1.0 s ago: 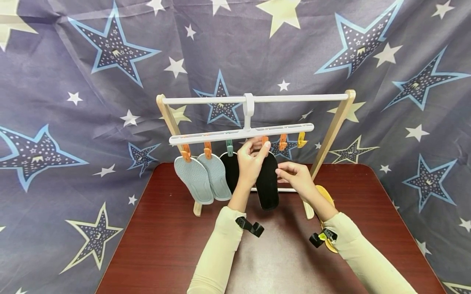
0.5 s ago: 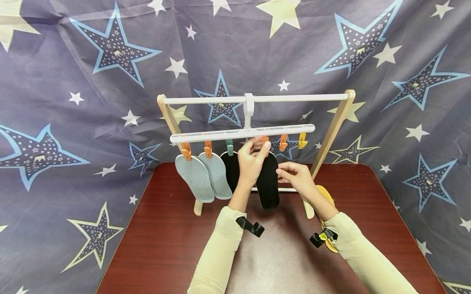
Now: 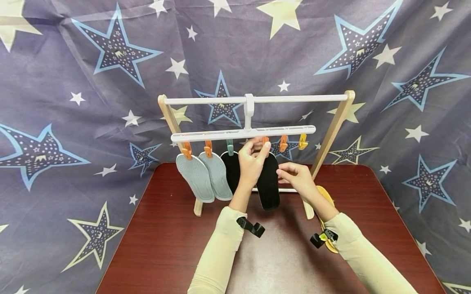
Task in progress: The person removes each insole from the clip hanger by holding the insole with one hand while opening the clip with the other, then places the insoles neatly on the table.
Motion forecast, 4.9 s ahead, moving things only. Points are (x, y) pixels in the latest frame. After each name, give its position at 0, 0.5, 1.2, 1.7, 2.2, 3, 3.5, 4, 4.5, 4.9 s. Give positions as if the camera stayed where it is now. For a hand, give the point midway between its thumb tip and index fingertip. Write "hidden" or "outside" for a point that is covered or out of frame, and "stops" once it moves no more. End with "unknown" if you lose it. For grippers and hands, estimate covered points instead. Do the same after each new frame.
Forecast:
black insole: (268, 180) (268, 181) (268, 181) (269, 181) (269, 181) (271, 182) (272, 182) (275, 183) (279, 184) (283, 184)
right hand: (269, 169) (269, 170) (270, 170) (270, 170) (270, 171) (272, 170) (275, 171) (278, 172) (283, 173) (287, 173)

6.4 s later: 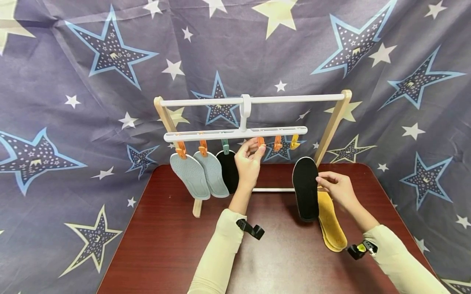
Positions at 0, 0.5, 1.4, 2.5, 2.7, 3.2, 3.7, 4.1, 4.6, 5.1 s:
black insole: (306, 189) (313, 192) (324, 194) (332, 203) (332, 205) (331, 207) stops
right hand: (308, 177) (316, 180) (327, 183) (333, 188) (332, 190) (330, 192) stops

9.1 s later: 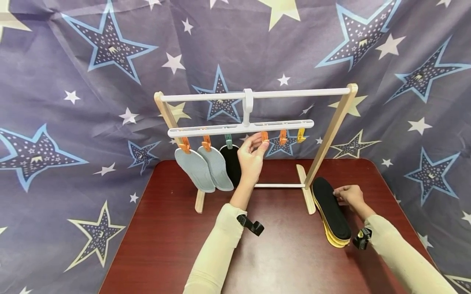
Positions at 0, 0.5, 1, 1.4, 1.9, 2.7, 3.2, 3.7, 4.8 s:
black insole: (233, 165) (233, 165) (233, 165) (233, 165) (233, 165) (233, 165) (233, 165) (233, 165) (237, 174)
white clip hanger with colored clips: (246, 128) (247, 129) (248, 128) (250, 128) stops
left hand: (259, 137) (261, 136) (261, 136) (262, 136) (264, 135) (226, 141) (230, 141) stops
right hand: (328, 193) (328, 194) (329, 194) (330, 190) (318, 178) (280, 164) (259, 161) (253, 163) (246, 166)

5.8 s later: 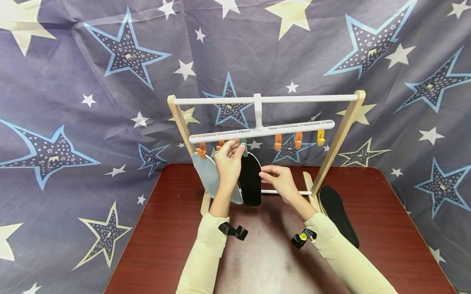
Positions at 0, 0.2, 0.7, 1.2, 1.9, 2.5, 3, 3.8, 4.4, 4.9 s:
black insole: (250, 180) (251, 180) (251, 181) (252, 181) (252, 181) (253, 182) (254, 183) (257, 183) (265, 183) (276, 182)
right hand: (253, 172) (253, 172) (253, 172) (254, 172) (255, 172) (255, 173) (256, 173) (260, 173) (268, 173) (279, 173)

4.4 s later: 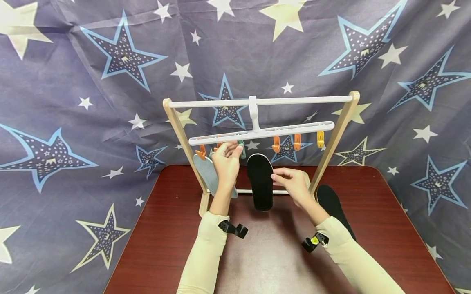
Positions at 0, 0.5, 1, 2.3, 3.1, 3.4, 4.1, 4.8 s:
black insole: (261, 182) (271, 181) (286, 182) (323, 191) (338, 197) (340, 200) (339, 205) (340, 208)
right hand: (265, 173) (276, 172) (291, 173) (327, 181) (340, 185) (341, 187) (340, 192) (340, 195)

